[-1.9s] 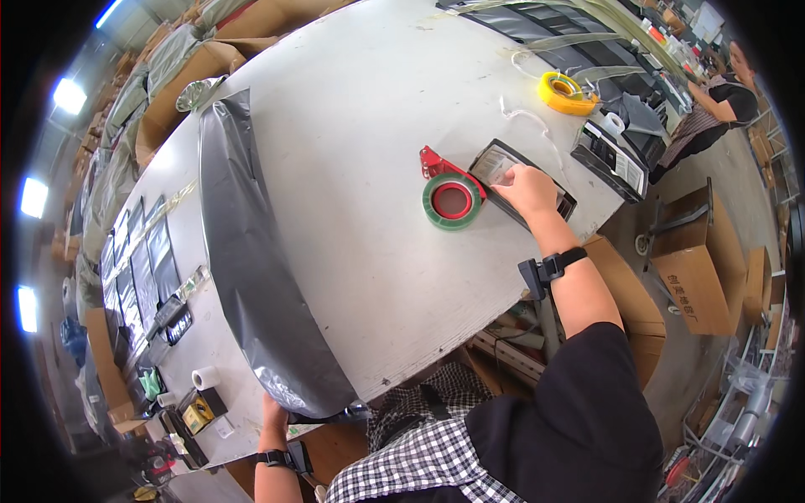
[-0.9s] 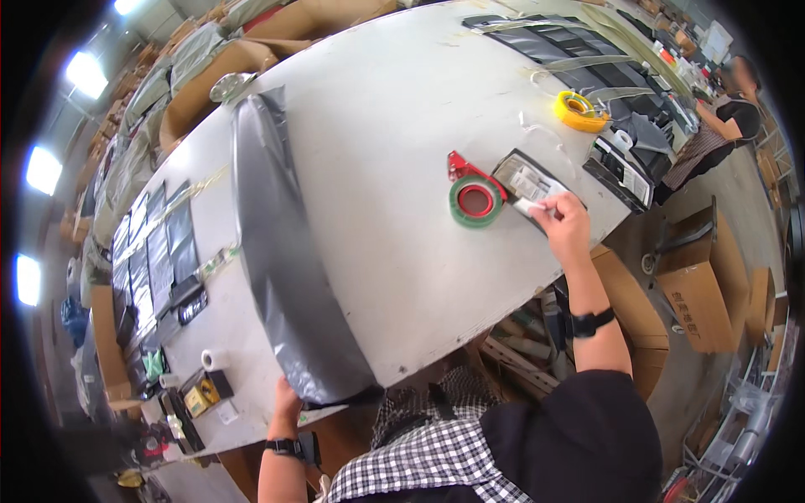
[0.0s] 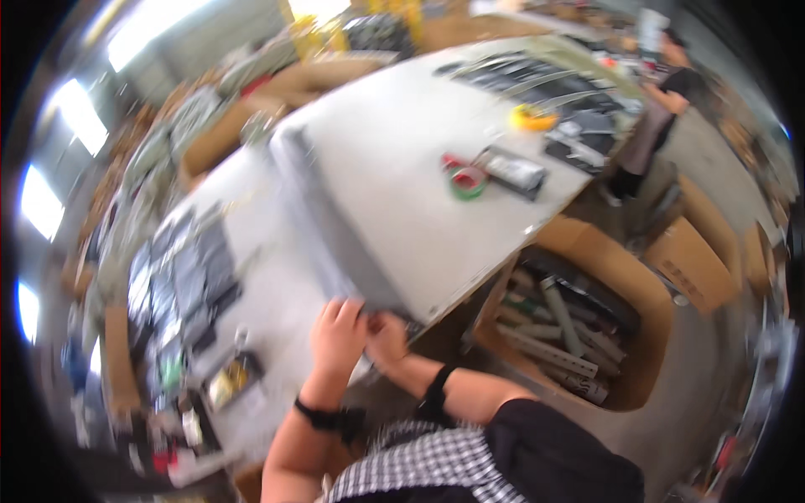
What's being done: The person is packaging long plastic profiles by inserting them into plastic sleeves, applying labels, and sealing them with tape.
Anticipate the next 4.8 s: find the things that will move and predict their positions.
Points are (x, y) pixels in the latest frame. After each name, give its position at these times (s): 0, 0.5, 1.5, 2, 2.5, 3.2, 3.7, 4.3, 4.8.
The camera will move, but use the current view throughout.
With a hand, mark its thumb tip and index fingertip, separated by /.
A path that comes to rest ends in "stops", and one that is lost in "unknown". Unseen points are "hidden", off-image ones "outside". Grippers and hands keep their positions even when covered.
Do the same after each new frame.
gray plastic mailer bag: (324, 226) (328, 226) (326, 243) (321, 230) (319, 234) (327, 248) (327, 248) (319, 247) (348, 304)
left hand: (361, 316)/(359, 306) (350, 324)/(352, 317) (343, 362)/(341, 361) (340, 374)/(337, 377) (342, 379)/(340, 377) (351, 378)/(346, 378) (334, 353)/(328, 327) (345, 352)/(343, 347) (359, 414)/(371, 414)
right hand: (357, 321)/(363, 326) (334, 312)/(332, 304) (339, 345)/(342, 340) (409, 354)/(411, 340) (344, 375)/(343, 367) (472, 380)/(475, 374) (454, 306)/(431, 282) (401, 304)/(404, 301) (447, 361)/(460, 379)

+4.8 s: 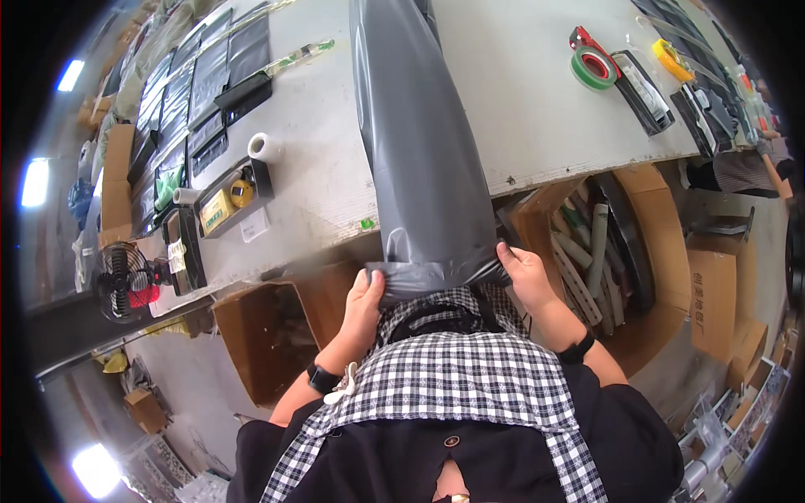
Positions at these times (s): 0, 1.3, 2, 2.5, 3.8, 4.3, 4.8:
gray plastic mailer bag: (418, 132) (402, 96) stops
printed shipping label: (254, 225) (258, 230) (257, 243) (315, 212) (385, 202) (389, 211) (366, 221)
left hand: (377, 270)/(390, 272) (267, 228)/(262, 230) (266, 271)/(259, 266) (269, 240)/(253, 227) (360, 265)/(359, 262) (371, 273)/(370, 271) (379, 259)/(378, 258)
right hand: (498, 244)/(503, 271) (375, 203)/(371, 191) (302, 244)/(290, 230) (339, 224)/(335, 216) (404, 222)/(390, 202) (405, 229)/(394, 205) (387, 280)/(372, 250)

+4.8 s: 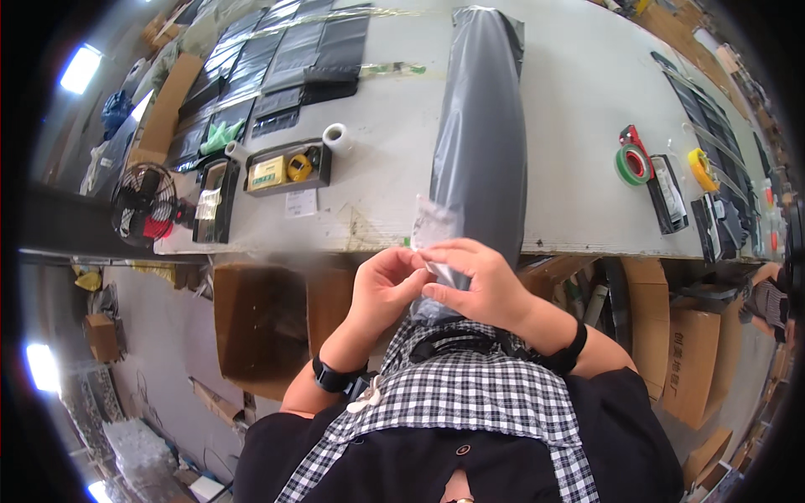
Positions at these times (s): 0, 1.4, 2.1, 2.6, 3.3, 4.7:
gray plastic mailer bag: (482, 151) (491, 158) (493, 158) (454, 162) (490, 185) (541, 185)
printed shipping label: (436, 233) (485, 132) (510, 129) (459, 121) (510, 131) (563, 152)
red dispenser with green tape: (633, 161) (633, 161) (615, 174) (575, 246) (520, 333) (505, 305)
left hand: (427, 269)/(426, 268) (464, 177)/(456, 131) (441, 300)/(439, 289) (381, 286)/(377, 291) (476, 317)/(475, 316) (525, 275)/(579, 272)
right hand: (431, 288)/(426, 259) (486, 131)/(511, 103) (590, 192)/(599, 176) (584, 249)/(592, 233) (531, 348)/(539, 317) (494, 306)/(500, 293)

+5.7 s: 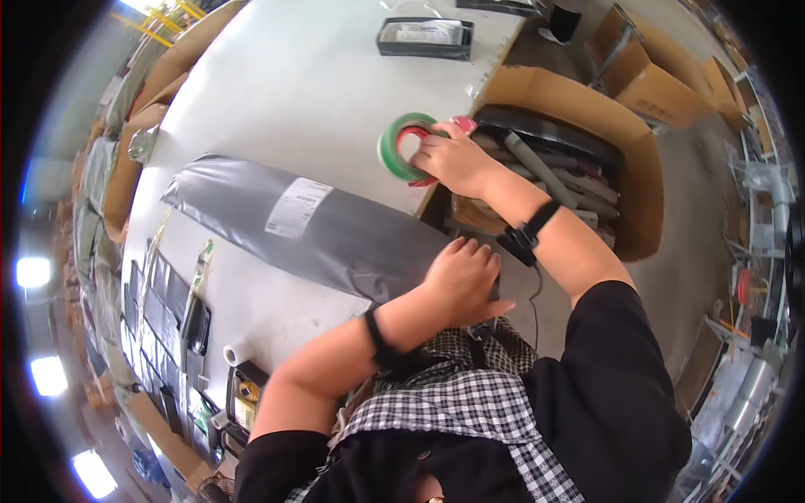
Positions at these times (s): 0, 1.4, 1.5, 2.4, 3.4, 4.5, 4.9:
gray plastic mailer bag: (333, 233) (116, 183) stops
red dispenser with green tape: (415, 148) (353, 117) (353, 117) (394, 128) (367, 133) (374, 122) (374, 122)
long black wrapped roll: (553, 136) (553, 136) (553, 136) (553, 136) (583, 197) (431, 55) (266, 169)
left hand: (507, 304)/(490, 268) (169, 252)/(166, 237) (206, 245)/(206, 233) (396, 212)/(375, 187) (390, 225)/(370, 197) (538, 380)/(574, 345) (285, 344)/(269, 331)
right hand: (429, 173)/(417, 162) (296, 273)/(266, 255) (322, 262)/(303, 245) (554, 159)/(551, 165) (598, 176)/(590, 174) (508, 162)/(460, 160) (335, 227)/(304, 173)

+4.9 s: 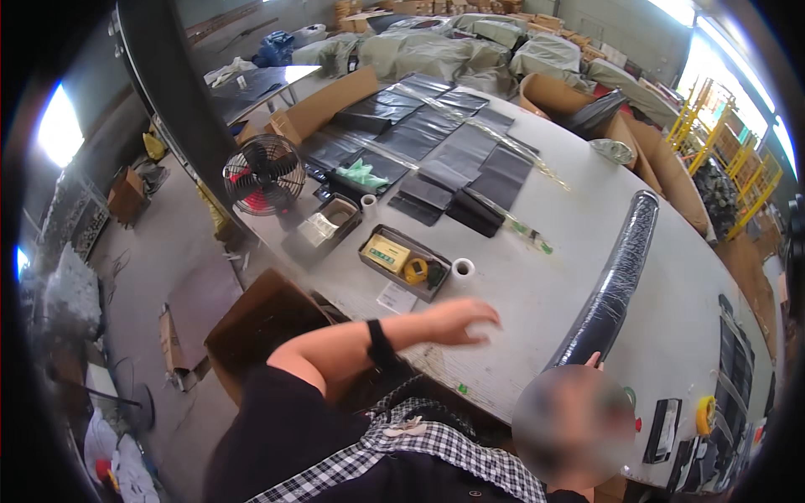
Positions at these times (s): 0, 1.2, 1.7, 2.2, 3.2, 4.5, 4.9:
long black wrapped roll: (604, 314) (608, 320) (600, 353) (601, 348) (601, 348) (559, 409) (546, 447)
gray plastic mailer bag: hidden (342, 97) (593, 35) (673, 352) (589, 268) (606, 276) (633, 305)
left hand: (485, 339)/(498, 324) (324, 42)/(325, 46) (548, 9)/(557, 23) (573, 372)/(576, 373) (469, 285)/(488, 277) (500, 274)/(510, 260) (545, 295)/(564, 289)
right hand: (556, 378)/(601, 357) (577, 366)/(621, 361) (563, 400)/(610, 396) (611, 369)/(619, 360) (536, 308)/(535, 303) (527, 478)/(519, 470) outside/(506, 502)

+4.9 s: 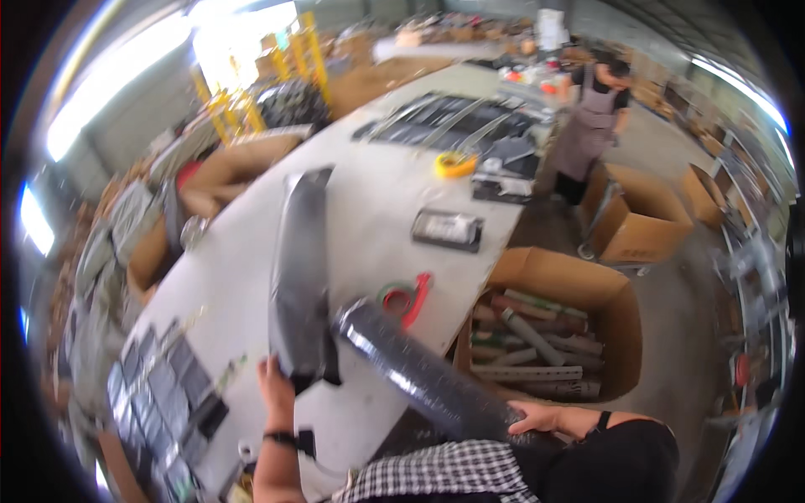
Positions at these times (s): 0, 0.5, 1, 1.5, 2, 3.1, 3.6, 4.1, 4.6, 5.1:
long black wrapped roll: (430, 384) (422, 395) (417, 400) (418, 394) (407, 387) (388, 373) hidden hidden hidden hidden
gray plastic mailer bag: (302, 277) (323, 252) (333, 257) (338, 262) (311, 275) (291, 309) (284, 316) (282, 313) (282, 308) (276, 309)
small white packet: hidden hidden hidden hidden hidden hidden hidden (463, 224) (454, 225) (355, 379)
left hand: (278, 375)/(274, 355) (317, 325)/(311, 309) (322, 322)/(319, 320) (316, 348)/(309, 339) (346, 377)/(336, 372) (350, 404)/(347, 405) (339, 409)/(337, 410) (324, 413)/(286, 391) (322, 387)/(314, 365) (315, 359)/(312, 358)
right hand: (507, 432)/(493, 414) (543, 451)/(520, 416) (528, 444)/(503, 423) (527, 439)/(497, 423) (501, 424)/(476, 412) (478, 432)/(480, 427) (394, 356)/(388, 348) (465, 228)/(474, 221) (452, 218)/(458, 224) (372, 386)/(371, 381)

